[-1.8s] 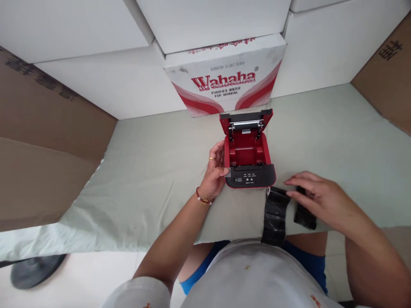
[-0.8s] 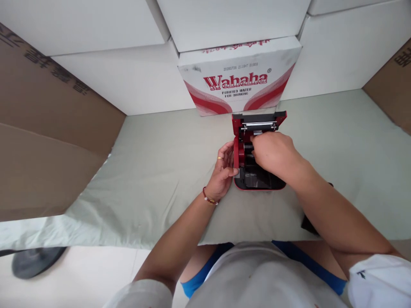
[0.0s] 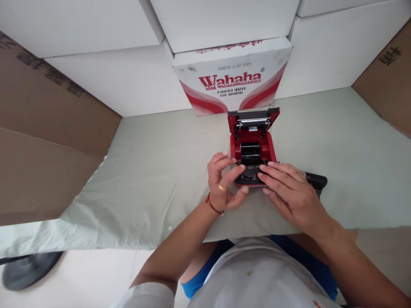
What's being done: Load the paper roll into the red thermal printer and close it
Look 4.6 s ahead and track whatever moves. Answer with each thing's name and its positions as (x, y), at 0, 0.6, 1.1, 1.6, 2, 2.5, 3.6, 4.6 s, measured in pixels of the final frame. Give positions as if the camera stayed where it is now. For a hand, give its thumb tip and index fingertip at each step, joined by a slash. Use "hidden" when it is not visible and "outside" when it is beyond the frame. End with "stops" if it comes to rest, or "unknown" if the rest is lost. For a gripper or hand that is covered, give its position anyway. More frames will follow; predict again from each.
black paper roll with white core: (250, 154) (250, 154) (250, 154) (250, 154) (250, 154) (250, 154) (249, 153) (282, 158)
left hand: (248, 190)/(244, 168) (251, 188)/(262, 184) (251, 187)/(261, 184) (223, 166)/(233, 153) (235, 168)/(220, 140) (236, 167)/(225, 134) (235, 157)/(230, 143) (235, 156)/(231, 143)
right hand: (266, 188)/(254, 176) (280, 108)/(271, 90) (280, 161)/(266, 155) (280, 161)/(266, 155) (271, 186)/(258, 179) (267, 190)/(258, 184) (253, 150)/(250, 141) (284, 147)/(275, 140)

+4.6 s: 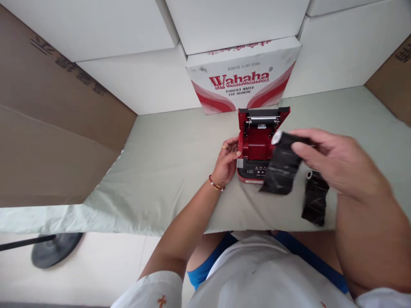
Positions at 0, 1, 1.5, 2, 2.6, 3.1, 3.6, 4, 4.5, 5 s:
black paper roll with white core: (316, 192) (273, 162) (258, 151) (256, 145) (254, 151) (258, 154) (258, 154) (258, 154) hidden hidden
black paper roll with white core: (287, 152) (287, 196) stops
left hand: (242, 152)/(238, 140) (242, 152)/(238, 141) (239, 150)/(236, 143) (257, 176)/(259, 170) (262, 181)/(265, 175) (265, 186)/(279, 180) (264, 183)/(273, 180) (269, 188)/(277, 186) (268, 188)/(273, 188) (257, 190)/(259, 174)

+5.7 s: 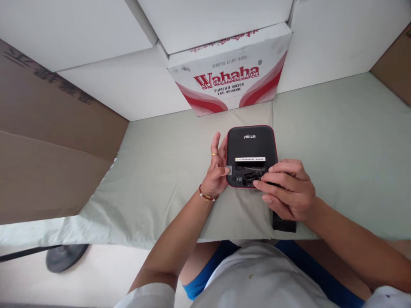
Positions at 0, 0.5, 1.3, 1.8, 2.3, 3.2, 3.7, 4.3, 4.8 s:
black paper roll with white core: hidden (248, 158) (251, 153) (250, 152) (316, 181) (320, 191) stops
black paper roll with white core: (284, 222) (284, 222) (284, 222) (284, 222) (284, 222) (256, 161) (250, 147) (251, 156) (251, 156)
left hand: (232, 169)/(219, 132) (231, 167)/(231, 137) (231, 170)/(227, 128) (231, 166)/(233, 132) (231, 165)/(234, 134) (231, 165)/(235, 135) (232, 166)/(235, 134) (233, 166)/(236, 134) (250, 194)/(254, 182)
right hand: (263, 194)/(251, 187) (250, 150)/(248, 155) (257, 151)/(254, 141) (254, 139)/(254, 137) (319, 164)/(313, 160) unknown

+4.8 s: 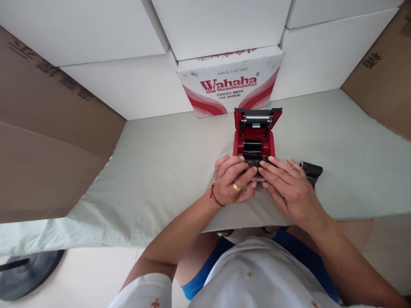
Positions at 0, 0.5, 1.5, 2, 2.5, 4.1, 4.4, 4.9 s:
black paper roll with white core: (252, 150) (252, 150) hidden hidden hidden (253, 149) (299, 187) (286, 201)
left hand: (253, 181)/(258, 170) (256, 182)/(267, 176) (248, 175)/(255, 166) (235, 157)/(228, 128) (238, 161)/(227, 129) (222, 147)/(208, 135) (219, 144)/(211, 140) (231, 159)/(235, 154)
right hand: (264, 184)/(257, 172) (285, 107)/(278, 93) (262, 159)/(258, 152) (263, 183)/(255, 173) (265, 183)/(257, 174) (260, 144)/(258, 134) (295, 174)/(295, 170) (308, 171)/(304, 163)

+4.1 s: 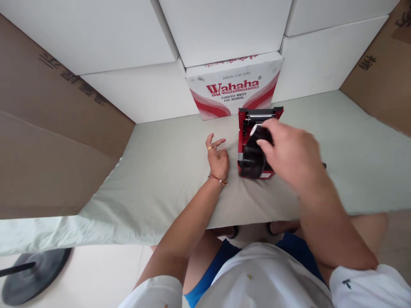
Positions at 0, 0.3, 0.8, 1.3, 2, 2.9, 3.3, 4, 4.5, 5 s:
black paper roll with white core: (324, 167) (324, 167) (313, 174) (288, 162) (254, 146) hidden hidden hidden (261, 152) (256, 151)
black paper roll with white core: (258, 144) (304, 180) (292, 192) stops
left hand: (227, 146)/(213, 135) (224, 143)/(217, 140) (236, 157)/(240, 152) (238, 158)/(237, 158) (259, 174)/(267, 166) (263, 178)/(273, 169) (251, 165)/(253, 149) (246, 157)/(233, 132) (248, 159)/(232, 132) (246, 158)/(240, 137)
right hand: (264, 140)/(262, 131) (299, 168)/(299, 166) (312, 168)/(307, 161) unknown

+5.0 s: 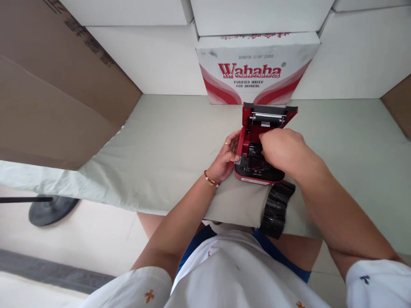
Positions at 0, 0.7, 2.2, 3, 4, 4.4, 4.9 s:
black paper roll with white core: (256, 151) (278, 152) (314, 192) stops
black paper roll with white core: (279, 201) (279, 201) (258, 144) (256, 149) (256, 149) hidden hidden
left hand: (241, 157)/(242, 132) (241, 155)/(243, 132) (240, 155)/(242, 132) (242, 154)/(242, 132) (253, 170)/(238, 126) (255, 171)/(254, 146) (252, 171)/(245, 139)
right hand: (250, 143)/(255, 147) (283, 161)/(275, 145) (268, 145)/(266, 144) (268, 184)/(258, 173) (292, 122)/(288, 99) (281, 165)/(268, 156) (279, 168)/(267, 157)

